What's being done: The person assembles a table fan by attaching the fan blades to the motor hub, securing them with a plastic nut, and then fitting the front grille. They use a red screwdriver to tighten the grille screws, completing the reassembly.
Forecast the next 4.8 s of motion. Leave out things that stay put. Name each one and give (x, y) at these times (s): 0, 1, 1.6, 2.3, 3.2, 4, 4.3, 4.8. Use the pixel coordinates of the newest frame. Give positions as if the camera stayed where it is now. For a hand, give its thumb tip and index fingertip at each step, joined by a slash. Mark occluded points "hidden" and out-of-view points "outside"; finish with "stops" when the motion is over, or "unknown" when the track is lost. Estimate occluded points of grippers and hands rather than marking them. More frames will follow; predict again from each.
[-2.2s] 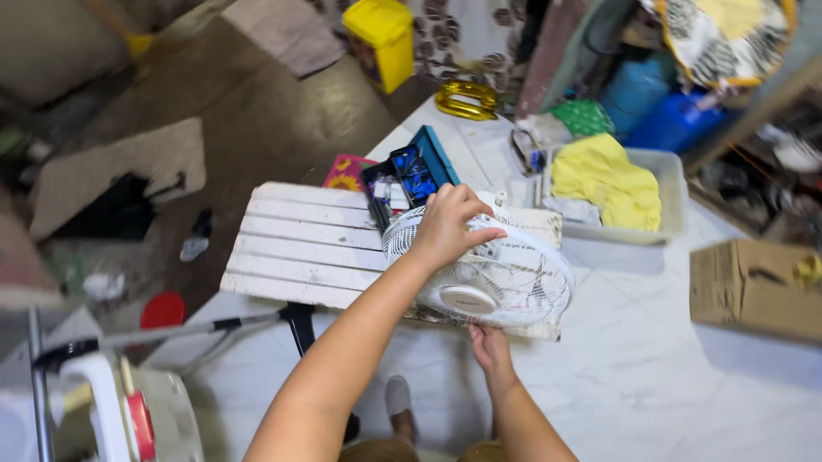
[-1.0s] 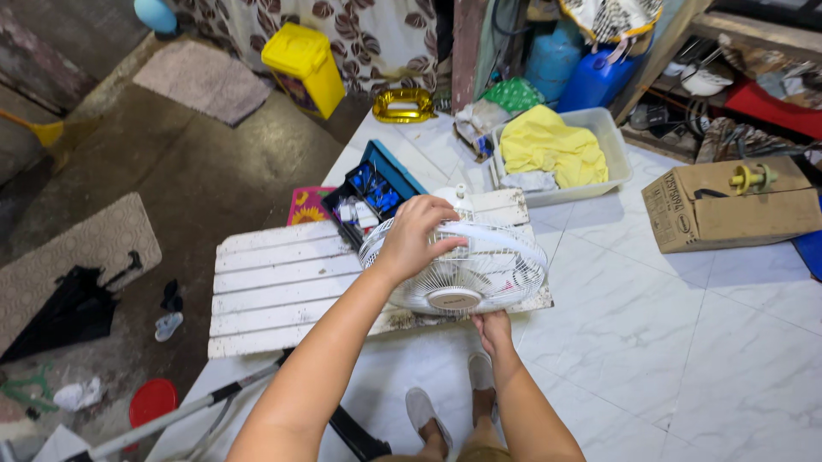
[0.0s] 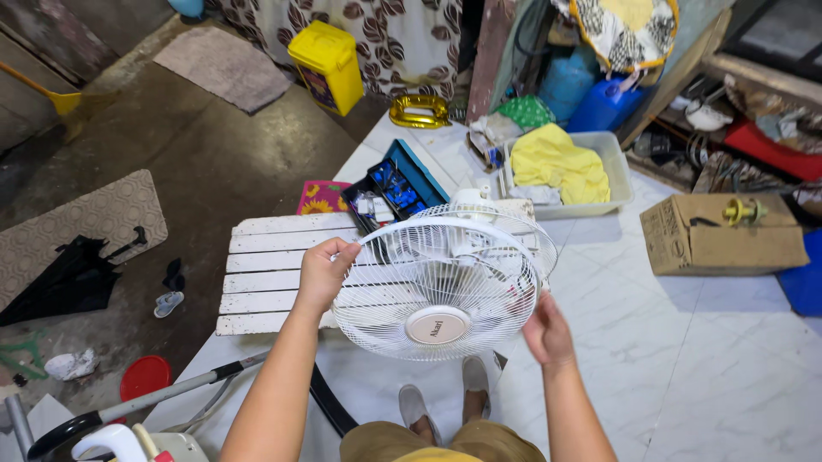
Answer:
white wire front fan grille: (435, 290) (441, 255) (466, 239) (431, 303) (453, 312) (458, 285) (460, 286) (463, 271)
left hand: (361, 248)/(357, 262) (318, 242)/(333, 241) (340, 253)/(353, 251) (376, 268)/(384, 263) (408, 288)/(410, 278) (417, 289)/(432, 284) (412, 290)/(434, 287) (410, 293)/(441, 288)
right hand: (543, 298)/(525, 285) (583, 266)/(543, 263) (549, 279)/(523, 264) (460, 245)/(487, 251) (439, 307)/(476, 305) (426, 267)/(461, 262) (426, 266)/(460, 260) (433, 241)/(458, 231)

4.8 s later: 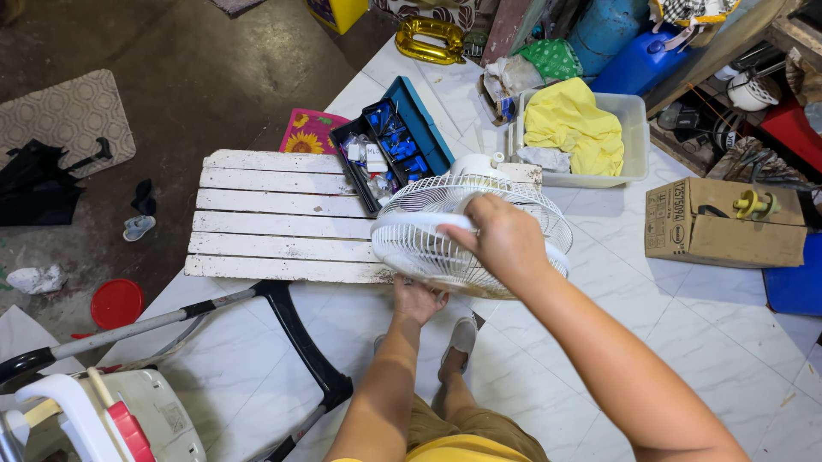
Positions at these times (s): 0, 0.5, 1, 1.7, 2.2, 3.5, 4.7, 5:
white wire front fan grille: (465, 257) (465, 247) (469, 243) (461, 243) (462, 239) (461, 245) (455, 241) (454, 240)
right hand: (442, 231)/(473, 222) (448, 211)/(467, 195) (512, 220)/(517, 197) (504, 207)/(504, 191) (502, 200)/(500, 186) (543, 235)/(545, 207) (548, 242)/(556, 232) (550, 245)/(558, 234)

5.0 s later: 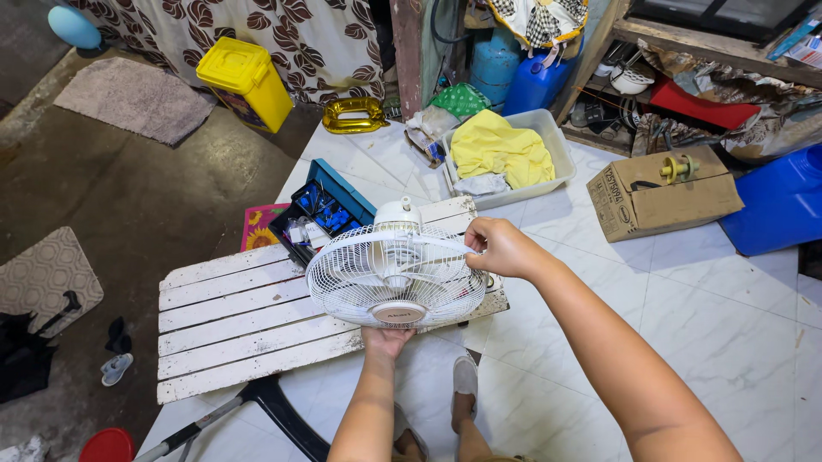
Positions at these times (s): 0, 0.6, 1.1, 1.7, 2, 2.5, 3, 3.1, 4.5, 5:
right hand: (467, 260)/(472, 248) (457, 261)/(459, 247) (459, 262)/(461, 248) (433, 245)/(436, 238) (437, 243)/(436, 237) (428, 242)/(428, 230) (418, 247)/(414, 225) (412, 247)/(413, 228) (489, 254)/(479, 240) (477, 277)/(453, 277)

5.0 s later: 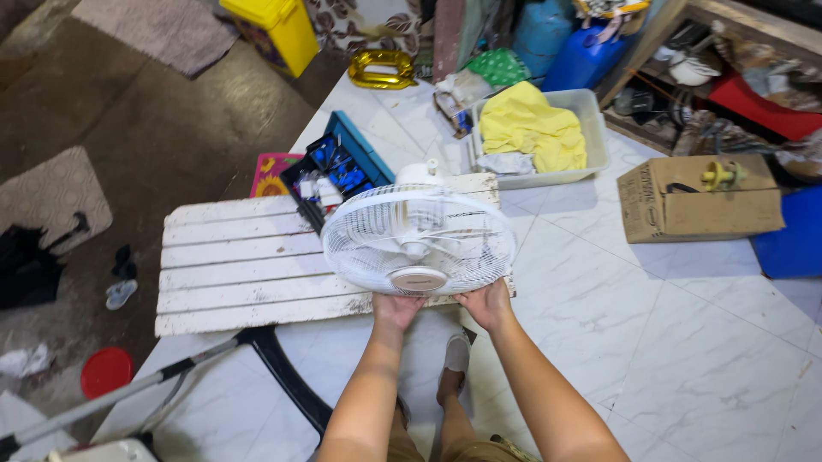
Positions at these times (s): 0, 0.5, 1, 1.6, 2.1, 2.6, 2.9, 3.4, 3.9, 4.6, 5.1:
white wire front fan grille: (419, 244) (433, 246) (435, 248) (426, 253) (426, 263) (417, 268) (416, 272) (426, 269) (453, 263) (464, 259) (462, 244)
left hand: (381, 276)/(405, 266) (341, 264)/(357, 251) (328, 254)/(336, 243) (344, 242)/(331, 225) (414, 271)/(344, 225) (413, 274)/(350, 223) (414, 275)/(356, 221) (418, 269)/(408, 214) (425, 267)/(424, 212) (435, 270)/(429, 218) (437, 258)/(435, 203)
right hand: (493, 263)/(468, 259) (483, 256)/(466, 248) (495, 251)/(479, 244) (507, 224)/(498, 212) (467, 218)/(462, 205) (443, 223)/(440, 213) (442, 226)/(439, 213) (446, 218)/(443, 204) (448, 217)/(447, 208) (505, 211)/(503, 210) (474, 239)/(474, 237)

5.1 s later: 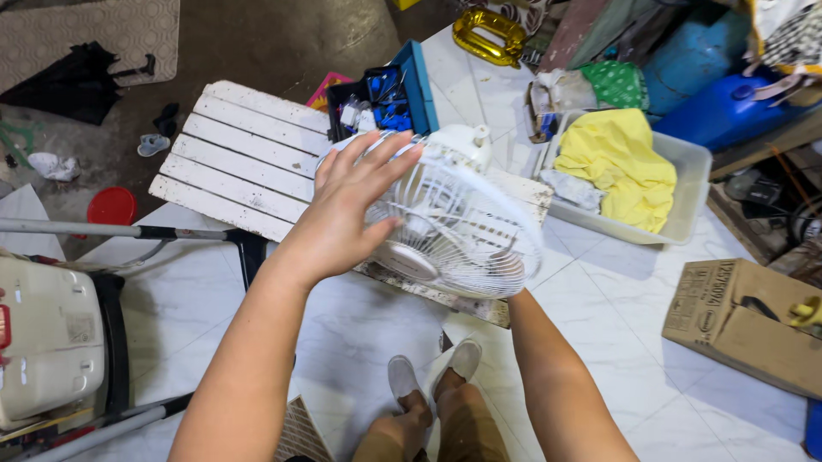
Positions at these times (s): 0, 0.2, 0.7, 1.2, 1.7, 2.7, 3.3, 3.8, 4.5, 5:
white wire front fan grille: (434, 221) (430, 217) (424, 218) (393, 248) (369, 243) (367, 223) (376, 229) (375, 225) (382, 227) (384, 229)
small red screwdriver: hidden hidden hidden (521, 190) (365, 160) (400, 159) (423, 175) (410, 159) (412, 191) (407, 188)
left hand: (398, 225)/(419, 149) (397, 222)/(417, 146) (398, 220)/(417, 142) (374, 243)/(382, 169) (352, 163)/(361, 137) (392, 160)/(391, 149) (416, 177)/(414, 163) (399, 161)/(402, 153) (403, 184)/(406, 182) (393, 189)/(397, 182)
right hand: (487, 238)/(489, 236) (486, 228)/(489, 227) (479, 241)/(482, 240) (530, 203)/(534, 192) (409, 212)/(434, 174) (422, 215)/(430, 195) (425, 212)/(430, 190) stops

